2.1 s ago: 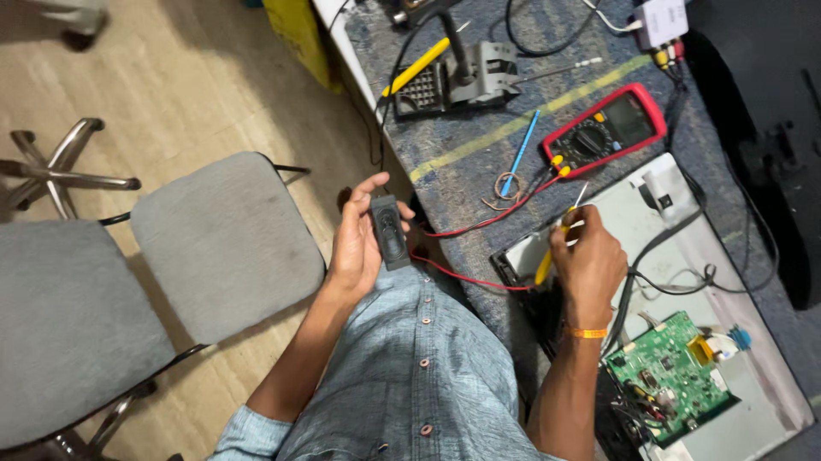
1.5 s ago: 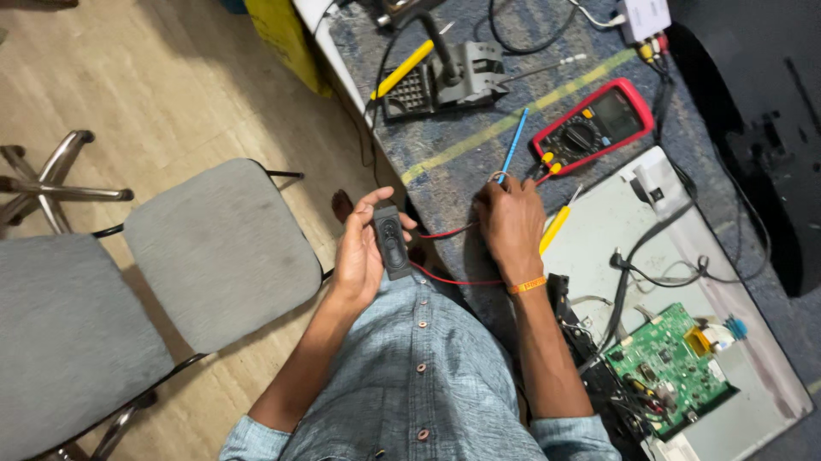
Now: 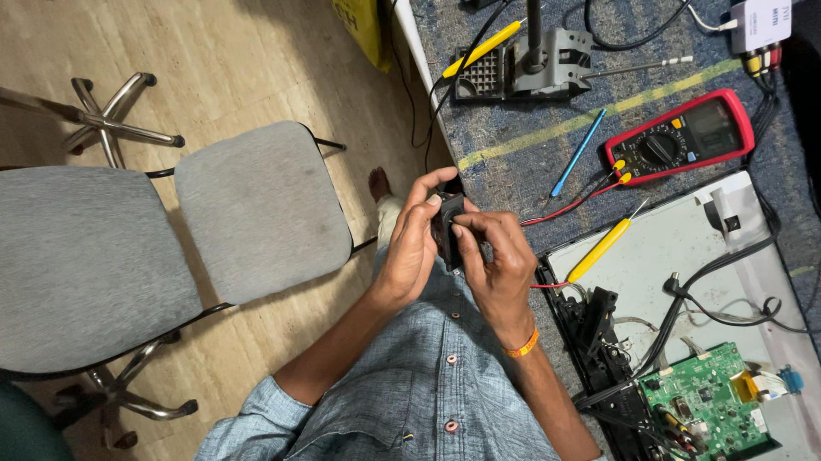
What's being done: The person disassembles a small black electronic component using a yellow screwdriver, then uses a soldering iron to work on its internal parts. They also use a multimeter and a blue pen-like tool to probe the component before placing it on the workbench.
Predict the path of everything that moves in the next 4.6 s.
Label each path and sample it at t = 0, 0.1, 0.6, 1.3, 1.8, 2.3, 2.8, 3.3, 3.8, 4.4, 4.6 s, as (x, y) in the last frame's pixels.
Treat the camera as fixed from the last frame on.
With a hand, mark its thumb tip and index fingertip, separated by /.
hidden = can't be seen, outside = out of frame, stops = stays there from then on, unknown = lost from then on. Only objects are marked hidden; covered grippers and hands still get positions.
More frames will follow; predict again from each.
small black rectangular speaker: (449, 228) (449, 228) (449, 229) (448, 229) (451, 229) (457, 230) (456, 224) (468, 238) (462, 236) stops
left hand: (434, 201)/(454, 173) (435, 201)/(453, 173) (435, 201)/(454, 173) (437, 198)/(455, 173) (443, 201)/(456, 170) (450, 207)/(458, 174) (462, 216)/(462, 175) (479, 255)/(466, 183) (474, 249)/(457, 178) (469, 248)/(467, 212) (468, 253)/(468, 215)
right hand: (458, 228)/(462, 217) (457, 228)/(463, 217) (457, 230)/(463, 221) (457, 229)/(461, 215) (459, 230)/(465, 218) (467, 232)/(484, 222) (468, 240)/(468, 231) (482, 253)/(503, 238) (479, 251)/(499, 238) (476, 250)/(491, 240) (474, 253)/(488, 241)

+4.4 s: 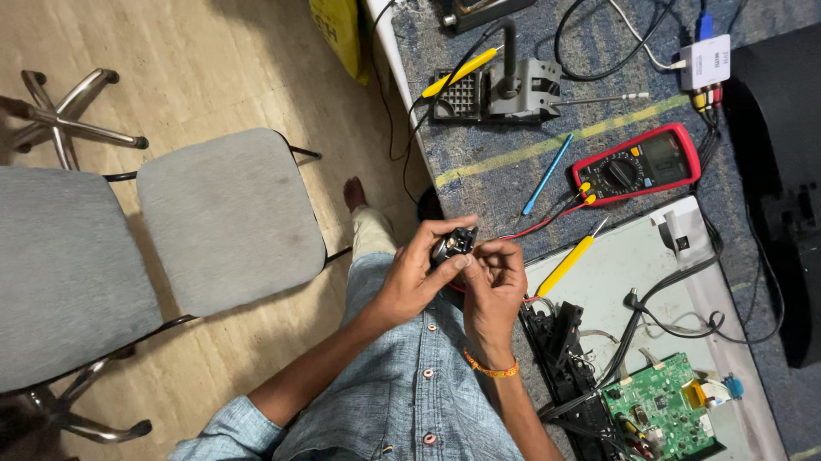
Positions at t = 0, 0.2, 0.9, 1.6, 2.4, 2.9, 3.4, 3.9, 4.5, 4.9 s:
small black rectangular speaker: (454, 245) (451, 249) (457, 257) (434, 233) (447, 250) (449, 226) (457, 246) (456, 245) (469, 250) (460, 247)
yellow multimeter probe with red lead: (566, 265) (566, 265) (566, 265) (566, 265) (581, 269) (616, 274) (575, 314) (585, 334) (575, 304) (567, 292)
left hand: (464, 259)/(462, 222) (462, 263)/(463, 225) (467, 275)/(470, 236) (436, 240)/(440, 206) (432, 253)/(445, 223) (432, 243)/(444, 175) (452, 253)/(440, 201) (448, 249)/(437, 207) (451, 262)/(464, 221) (447, 260)/(447, 205)
right hand: (469, 259)/(483, 249) (466, 262)/(480, 251) (469, 266)/(488, 264) (523, 217)/(522, 211) (585, 256)/(610, 245) (640, 277)/(655, 266) (576, 274)/(608, 254) (534, 301)/(526, 284) (527, 279)/(519, 271) (510, 270)/(504, 259)

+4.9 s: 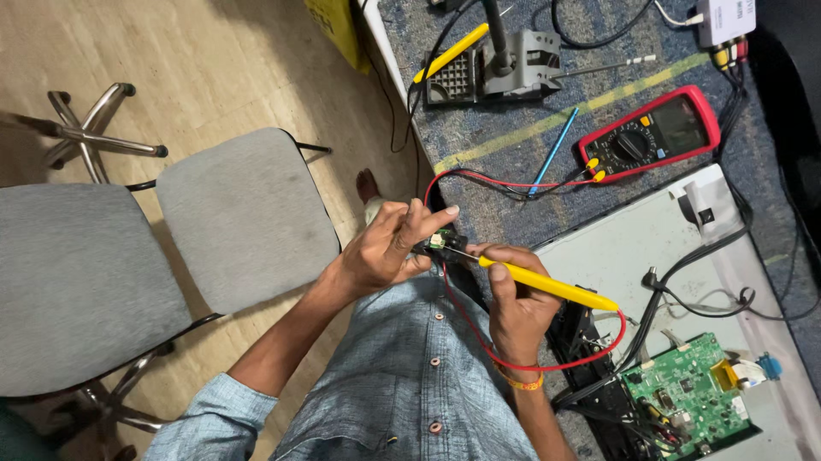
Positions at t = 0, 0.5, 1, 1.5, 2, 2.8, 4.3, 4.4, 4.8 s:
small black rectangular speaker: (444, 243) (449, 248) (449, 251) (444, 252) (465, 246) (459, 244) (442, 240) (442, 237) (441, 244)
yellow multimeter probe with red lead: (548, 283) (556, 282) (554, 279) (552, 278) (525, 304) (472, 315) (519, 283) (516, 286) (472, 288)
left hand: (436, 258)/(423, 200) (440, 267)/(432, 202) (441, 274)/(440, 209) (443, 277)/(426, 202) (433, 249)/(458, 215) (436, 259)/(445, 211) (445, 254)/(426, 180) (448, 243)/(438, 182) (427, 216)/(456, 210)
right hand: (496, 265)/(491, 254) (509, 268)/(501, 256) (512, 268)/(500, 257) (519, 270)/(504, 261) (499, 267)/(516, 263) (463, 262)/(475, 269) (500, 251)/(520, 245) (499, 251)/(518, 246) (453, 259)/(475, 253)

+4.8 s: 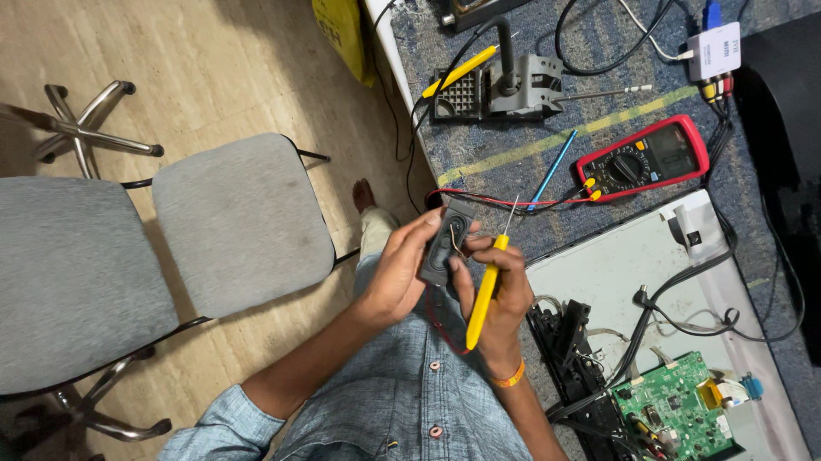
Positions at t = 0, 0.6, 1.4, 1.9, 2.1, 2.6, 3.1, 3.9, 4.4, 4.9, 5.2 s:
small black rectangular speaker: (445, 247) (450, 241) (451, 242) (463, 231) (458, 244) (470, 254) (457, 246) (473, 245) (478, 246) (452, 242) (453, 245)
yellow multimeter probe with red lead: (486, 292) (478, 282) (481, 284) (490, 288) (501, 300) (524, 299) (522, 291) (522, 294) (521, 283) (495, 287) (496, 284)
small coil of copper-colored wire: (458, 247) (459, 239) (458, 238) (465, 241) (467, 242) (473, 245) (474, 259) (477, 245) (479, 236) (472, 253) (466, 246)
left hand: (432, 219)/(460, 213) (436, 222)/(456, 202) (434, 221)/(455, 197) (456, 242)/(453, 196) (468, 258)/(446, 194) (449, 270)/(457, 212) (454, 259)/(435, 190) (459, 257)/(456, 204) (461, 263)/(467, 204) (455, 236)/(442, 187) (448, 231)/(452, 194)
right hand: (457, 261)/(480, 257) (461, 248)/(479, 246) (460, 247)/(481, 249) (468, 255)/(487, 255) (480, 270)/(498, 270) (491, 267)/(519, 266) (491, 257)/(517, 255) (497, 260)/(521, 256) (487, 255)/(516, 247) (467, 260)/(489, 253) (471, 255)/(488, 250)

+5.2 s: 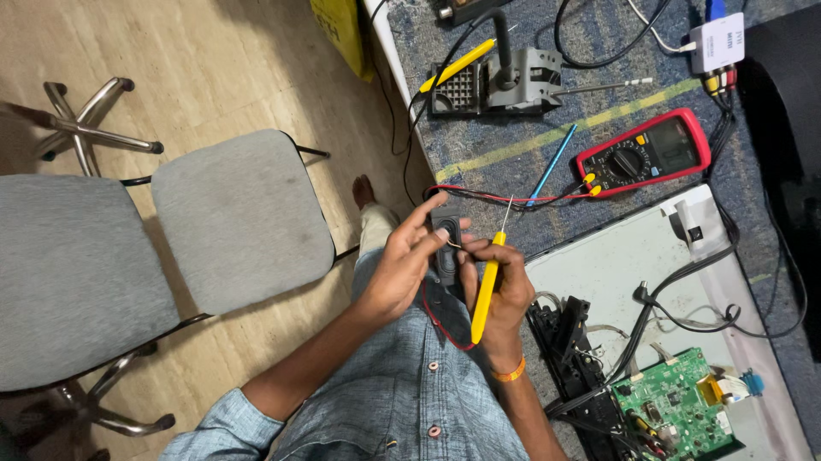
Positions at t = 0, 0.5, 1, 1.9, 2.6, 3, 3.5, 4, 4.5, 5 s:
small black rectangular speaker: (446, 247) (459, 241) (462, 247) (468, 259) (468, 261) (466, 265) (467, 265) (462, 266) (458, 267) (456, 268)
yellow multimeter probe with red lead: (488, 287) (482, 282) (511, 280) (514, 279) (512, 272) (513, 274) (516, 277) (509, 273) stops
small coil of copper-colored wire: (459, 248) (466, 243) (458, 259) (444, 288) (448, 294) (450, 302) (450, 303) (445, 303) stops
left hand: (441, 232)/(446, 196) (448, 235)/(446, 197) (444, 231)/(449, 208) (441, 225)/(451, 217) (447, 226)/(461, 223) (446, 239)/(455, 234) (443, 246)/(454, 239) (442, 250)/(444, 240) (440, 243)/(446, 229) (440, 246)/(437, 233)
right hand: (463, 257)/(480, 252) (445, 262)/(480, 248) (473, 262)/(499, 244) (488, 258)/(491, 246) (491, 253)/(485, 242) (491, 255)/(482, 245) (491, 256)/(482, 245) (485, 258)/(480, 247) (482, 258)/(477, 247) (475, 262)/(480, 250)

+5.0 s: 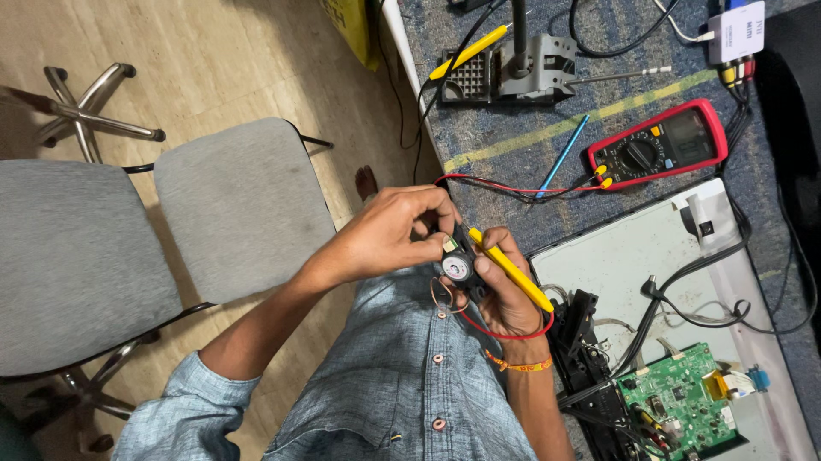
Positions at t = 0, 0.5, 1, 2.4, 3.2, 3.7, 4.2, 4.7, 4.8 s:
small black rectangular speaker: (460, 264) (461, 263) (463, 258) (463, 234) (488, 243) (472, 262) (478, 270) (485, 266) (486, 267)
yellow multimeter probe with red lead: (512, 270) (511, 268) (518, 267) (530, 258) (543, 283) (557, 285) (544, 272) (546, 258) (544, 259)
small coil of copper-colored wire: (448, 295) (448, 294) (449, 284) hidden (483, 229) (471, 246) hidden hidden hidden
left hand: (445, 241)/(441, 228) (444, 238)/(440, 225) (448, 232)/(457, 210) (437, 217)/(438, 192) (447, 251)/(446, 212) (436, 260)/(433, 200) (447, 264)/(453, 201) (455, 262)/(465, 192) (455, 262)/(467, 194)
right hand: (480, 257)/(485, 245) (480, 256)/(485, 243) (485, 257)/(492, 240) (506, 229)/(511, 223) (505, 257)/(539, 247) (519, 260)/(540, 250) (494, 263)/(510, 247) (497, 259)/(515, 241) (497, 258)/(516, 242)

